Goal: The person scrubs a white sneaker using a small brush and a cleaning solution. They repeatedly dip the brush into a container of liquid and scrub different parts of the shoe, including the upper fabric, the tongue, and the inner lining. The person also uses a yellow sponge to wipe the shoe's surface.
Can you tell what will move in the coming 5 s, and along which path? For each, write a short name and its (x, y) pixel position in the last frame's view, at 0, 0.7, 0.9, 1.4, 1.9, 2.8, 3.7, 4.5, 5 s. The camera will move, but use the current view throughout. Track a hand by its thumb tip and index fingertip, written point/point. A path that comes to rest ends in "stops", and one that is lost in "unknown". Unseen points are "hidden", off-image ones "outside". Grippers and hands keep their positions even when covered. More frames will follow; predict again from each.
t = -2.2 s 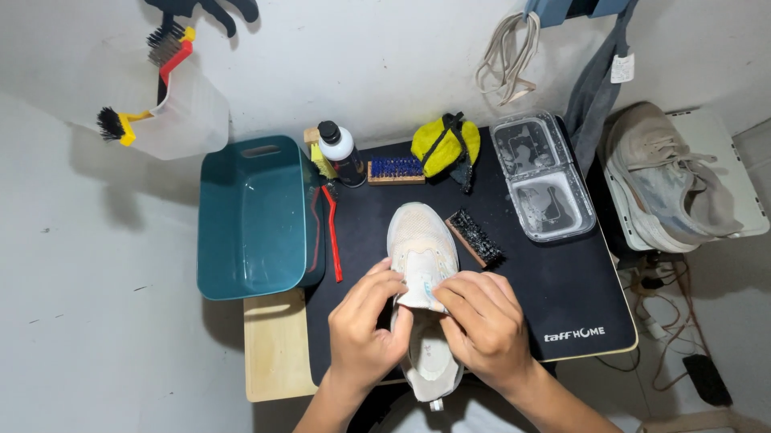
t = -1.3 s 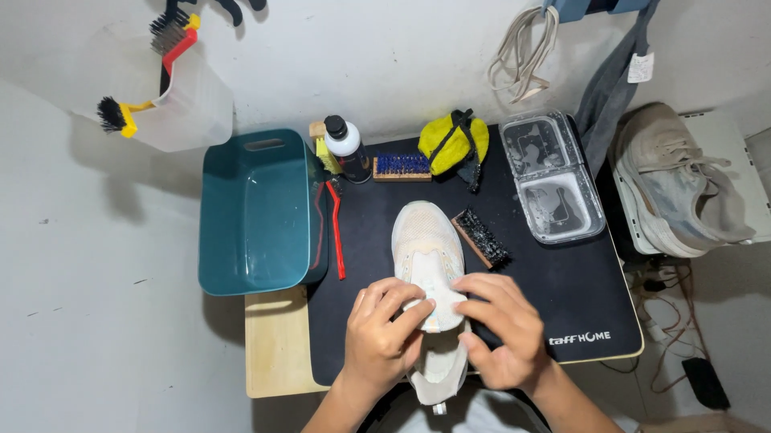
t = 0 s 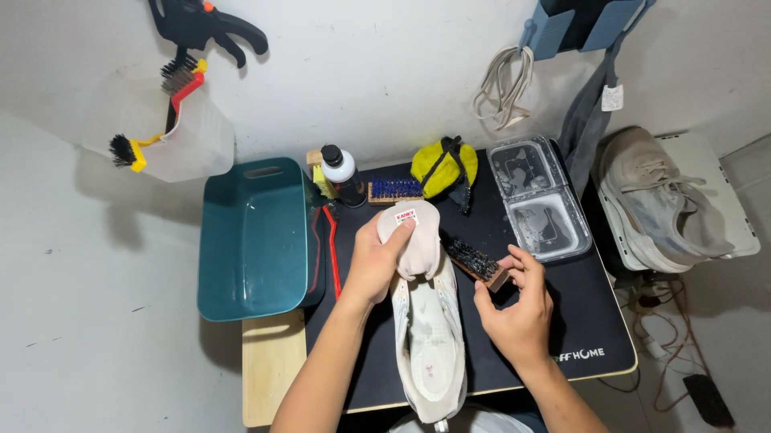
wooden brush with black bristles: (477, 263) (438, 253) (413, 235) (406, 234) hidden hidden hidden hidden (498, 285)
left hand: (412, 220)/(414, 208) (403, 242)/(413, 209) (399, 242)/(412, 213) (405, 248)/(426, 237) (402, 246)/(426, 246) (387, 234)/(418, 244) (396, 251)/(417, 255) (386, 233)/(411, 229) (399, 241)/(413, 223)
right hand: (483, 284)/(511, 250) (435, 274)/(459, 246) (407, 234)/(412, 214) (399, 233)/(404, 223) (397, 240)/(406, 234) (415, 194)/(416, 193) (441, 181)/(450, 178) (478, 209)/(482, 209) (465, 292)/(466, 270)

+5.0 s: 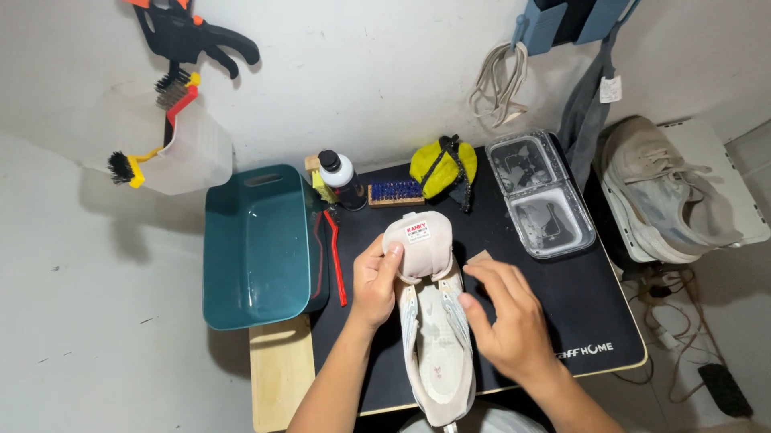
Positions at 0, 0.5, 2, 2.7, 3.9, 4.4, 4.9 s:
yellow cloth with black trim: (443, 166) (443, 166) (443, 166) (443, 166) (479, 144) (554, 112) (517, 117)
clear two-compartment plastic container: (538, 195) (538, 195) (538, 195) (538, 195) (543, 198) (551, 223) (549, 213)
left hand: (398, 245)/(411, 226) (388, 340)/(432, 318) (417, 327)/(428, 332) (461, 349)/(442, 347) (490, 164)/(496, 158) (580, 135)/(581, 130) (528, 140)/(530, 137)
right hand: (466, 294)/(467, 271) (473, 321)/(467, 285) (473, 322)/(456, 295) (468, 336)/(463, 297) (512, 202)/(566, 155) (517, 216)/(573, 177) (514, 214)/(576, 174)

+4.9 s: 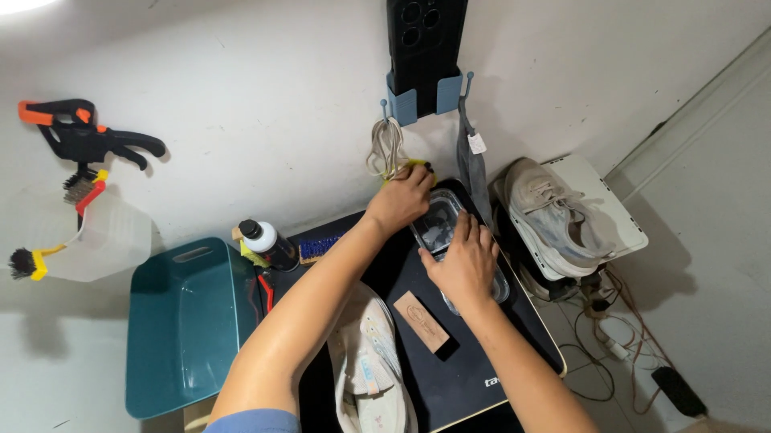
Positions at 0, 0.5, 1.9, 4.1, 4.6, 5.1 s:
yellow cloth with black trim: (413, 172) (361, 188) (380, 224) (374, 235) stops
clear two-compartment plastic container: (458, 249) (455, 246) (446, 247) (441, 238) stops
left hand: (424, 190)/(426, 187) (387, 204)/(389, 198) (363, 238)/(373, 230) (314, 387)/(309, 380) (332, 376)/(336, 373) (295, 323)/(304, 323)
right hand: (423, 255)/(465, 213) (422, 254)/(465, 214) (429, 290)/(484, 237) (385, 339)/(388, 316) unknown

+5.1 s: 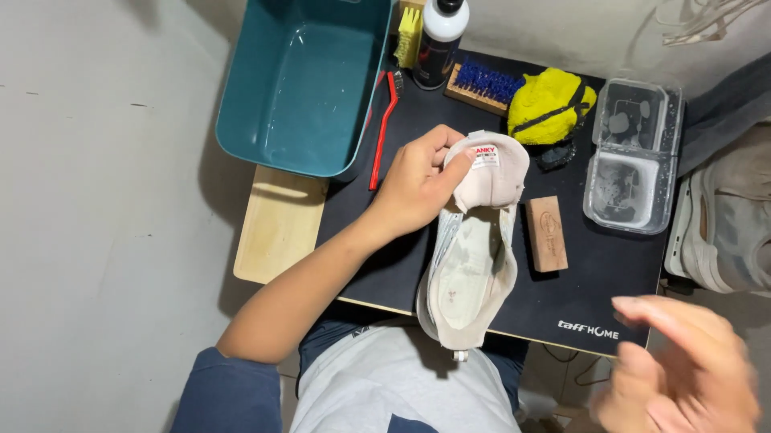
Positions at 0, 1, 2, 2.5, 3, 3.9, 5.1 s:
white sneaker: (473, 241) (477, 245) (474, 243) (476, 244) (474, 242) (480, 246) (485, 252)
wooden brush with black bristles: (546, 235) (545, 228) (517, 156) (553, 140) (543, 112) (554, 120) (594, 117)
left hand: (472, 155)/(472, 160) (497, 156)/(499, 165) (493, 114)/(519, 135) (490, 117)/(521, 133) (483, 143)/(508, 154) (508, 169)/(536, 153) (528, 168)/(555, 162)
right hand: (597, 298)/(609, 276) (529, 238)/(578, 203) (517, 182)/(518, 134) (550, 152)/(571, 92) (554, 127)/(578, 68) (558, 137)/(572, 86) (596, 134)/(621, 88)

